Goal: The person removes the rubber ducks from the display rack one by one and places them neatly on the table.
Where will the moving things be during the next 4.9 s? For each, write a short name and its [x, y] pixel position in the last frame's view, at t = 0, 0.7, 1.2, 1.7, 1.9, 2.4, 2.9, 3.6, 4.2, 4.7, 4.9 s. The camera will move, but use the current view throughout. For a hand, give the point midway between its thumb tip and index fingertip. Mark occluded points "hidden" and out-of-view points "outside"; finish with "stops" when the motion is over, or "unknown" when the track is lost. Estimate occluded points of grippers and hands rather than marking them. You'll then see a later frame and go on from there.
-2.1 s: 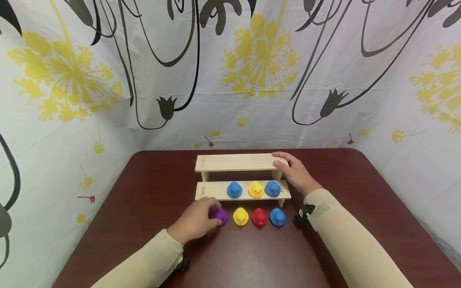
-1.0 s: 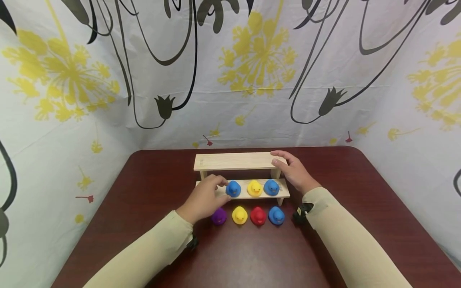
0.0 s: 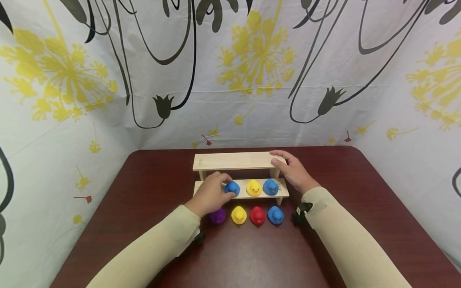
blue rubber duck: [232, 189] [230, 196] [228, 204] [228, 212] [227, 215] [229, 223] [228, 228] stops
left hand: [239, 190] [235, 198] [233, 206] [233, 214] [233, 216] [235, 223] [234, 229] [235, 231] [234, 232] [227, 190] [219, 175]

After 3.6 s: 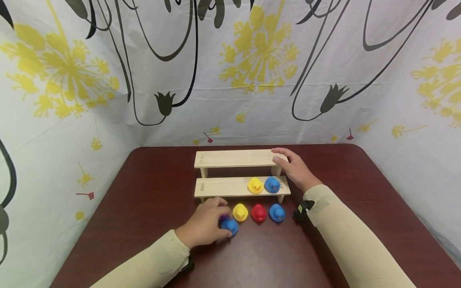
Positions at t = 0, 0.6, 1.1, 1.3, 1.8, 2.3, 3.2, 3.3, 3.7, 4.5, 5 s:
left hand: [236, 229] [235, 230] [228, 188] [221, 173] [210, 156] [211, 154] stops
right hand: [277, 155] [277, 154] [278, 155] [277, 155] [277, 154] [277, 154] [276, 155] [276, 155] [279, 153] [263, 183] [261, 186]

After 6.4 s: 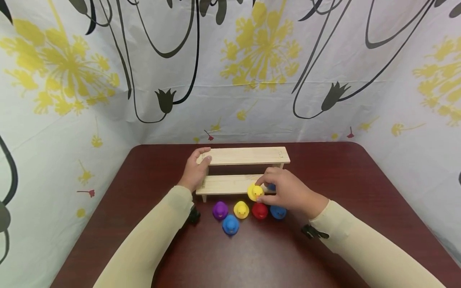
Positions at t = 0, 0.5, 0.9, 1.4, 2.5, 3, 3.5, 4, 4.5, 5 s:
yellow rubber duck: [256, 192] [255, 204] [254, 213] [253, 221] [251, 224] stops
right hand: [261, 195] [261, 208] [259, 216] [258, 224] [257, 226] [259, 219] [274, 190] [278, 183] stops

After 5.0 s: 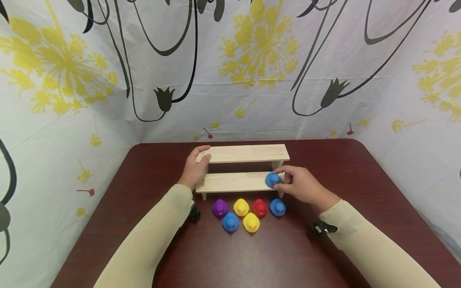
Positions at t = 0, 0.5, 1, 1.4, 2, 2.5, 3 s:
blue rubber duck: [273, 180] [273, 184] [273, 201] [274, 212] [273, 221] stops
right hand: [278, 181] [277, 185] [278, 204] [278, 216] [277, 223] stops

